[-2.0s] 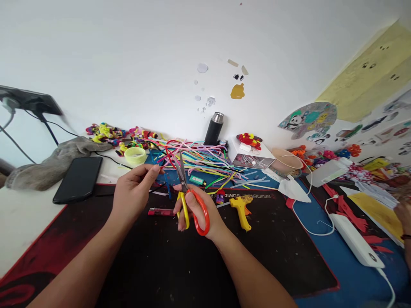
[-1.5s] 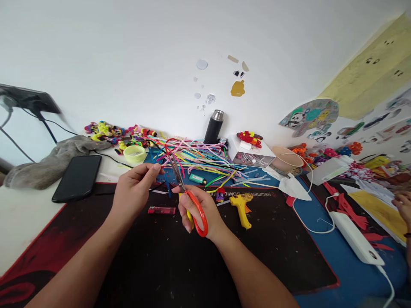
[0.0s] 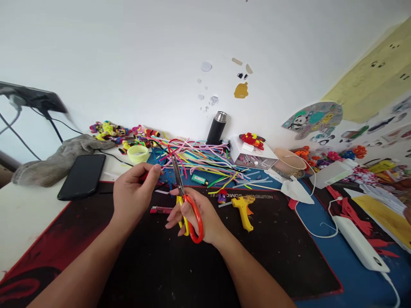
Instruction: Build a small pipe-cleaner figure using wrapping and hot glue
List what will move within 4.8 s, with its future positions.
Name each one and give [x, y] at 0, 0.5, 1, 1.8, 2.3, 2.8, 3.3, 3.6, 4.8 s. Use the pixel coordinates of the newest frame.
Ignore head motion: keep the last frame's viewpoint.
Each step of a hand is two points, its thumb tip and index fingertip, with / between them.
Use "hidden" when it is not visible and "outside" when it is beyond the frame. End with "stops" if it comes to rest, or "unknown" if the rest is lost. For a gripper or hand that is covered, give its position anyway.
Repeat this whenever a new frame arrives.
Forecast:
left hand: [159, 166]/[158, 176] [159, 168]/[159, 180] [159, 169]/[159, 180] [160, 168]/[160, 179] [162, 170]/[162, 181] [161, 168]/[161, 180] [162, 160]/[159, 174] [157, 161]/[158, 175] [163, 169]/[162, 186]
right hand: [174, 202]/[169, 194] [177, 203]/[169, 194] [178, 205]/[168, 194] [174, 207]/[167, 195] [171, 204]/[169, 198] [168, 203]/[171, 203] [181, 196]/[171, 198] [183, 206]/[167, 198] [174, 199]/[171, 202]

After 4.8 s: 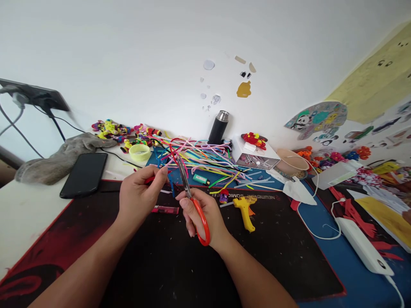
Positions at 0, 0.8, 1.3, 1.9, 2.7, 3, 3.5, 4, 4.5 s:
scissors with red and yellow handles: [191, 200] [189, 200] [184, 207] [183, 209] [186, 207] [186, 207] [187, 206] [188, 208] [182, 216]
dark red pipe cleaner piece: [170, 169] [166, 165] [161, 165] [166, 169] [169, 176] [170, 177] [171, 177] [172, 177] [170, 182]
left hand: [165, 169]/[164, 186] [160, 166]/[163, 179] [155, 162]/[159, 176] [163, 168]/[162, 185] [171, 174]/[163, 191] [172, 174]/[164, 192] [171, 176]/[163, 194] [174, 176]/[168, 191] [176, 180]/[167, 194]
right hand: [176, 198]/[173, 201] [178, 196]/[170, 201] [179, 211]/[164, 204] [171, 208]/[165, 207] [170, 206]/[171, 209] [170, 205]/[170, 207] [171, 203]/[170, 208] [170, 202]/[173, 210] [167, 206]/[166, 213]

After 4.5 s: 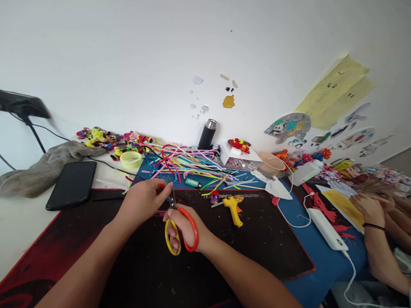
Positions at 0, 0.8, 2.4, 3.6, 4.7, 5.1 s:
scissors with red and yellow handles: [177, 217] [180, 224] [171, 250] [154, 263] [158, 259] [158, 259]
dark red pipe cleaner piece: [164, 187] [171, 206] hidden hidden [178, 188] [184, 189]
left hand: [171, 184]/[162, 198] [172, 193]/[166, 204] [148, 182]/[152, 180] [168, 194]/[166, 199] [176, 186]/[173, 190] [183, 190]/[180, 192]
right hand: [163, 208]/[162, 216] [165, 216]/[167, 222] [152, 265]/[159, 268] [150, 277]/[154, 260] [179, 186]/[180, 190] [187, 185]/[187, 191]

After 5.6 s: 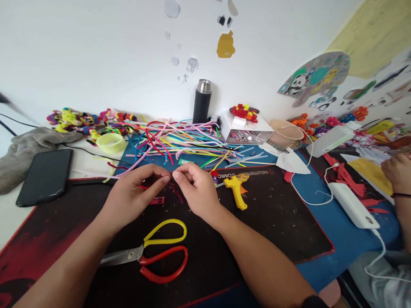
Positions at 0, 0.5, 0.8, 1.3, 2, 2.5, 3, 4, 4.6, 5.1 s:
left hand: [170, 178]/[170, 181] [169, 176]/[167, 187] [171, 178]/[170, 178] [168, 178]/[169, 180] [169, 180]/[167, 185] [169, 174]/[170, 182] [168, 178]/[169, 182] [166, 170]/[159, 183] [172, 179]/[163, 187] [174, 176]/[165, 186]
right hand: [173, 172]/[175, 179] [172, 171]/[175, 179] [172, 171]/[176, 180] [170, 174]/[173, 180] [172, 180]/[176, 183] [174, 177]/[179, 181] [173, 178]/[177, 182] [172, 178]/[175, 181] [171, 183]/[173, 184] [171, 181]/[174, 185]

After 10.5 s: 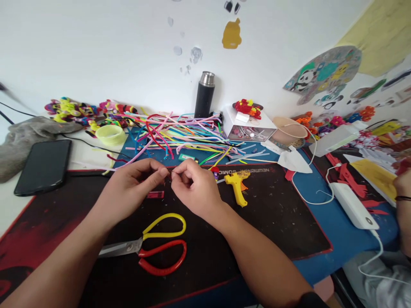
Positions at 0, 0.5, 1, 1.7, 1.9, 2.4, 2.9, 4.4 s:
right hand: [171, 177]/[176, 179] [171, 179]/[174, 179] [171, 178]/[173, 179] [171, 179]/[174, 180] [170, 176]/[174, 179] [171, 177]/[173, 180] [170, 177]/[173, 179] [163, 178]/[164, 172]

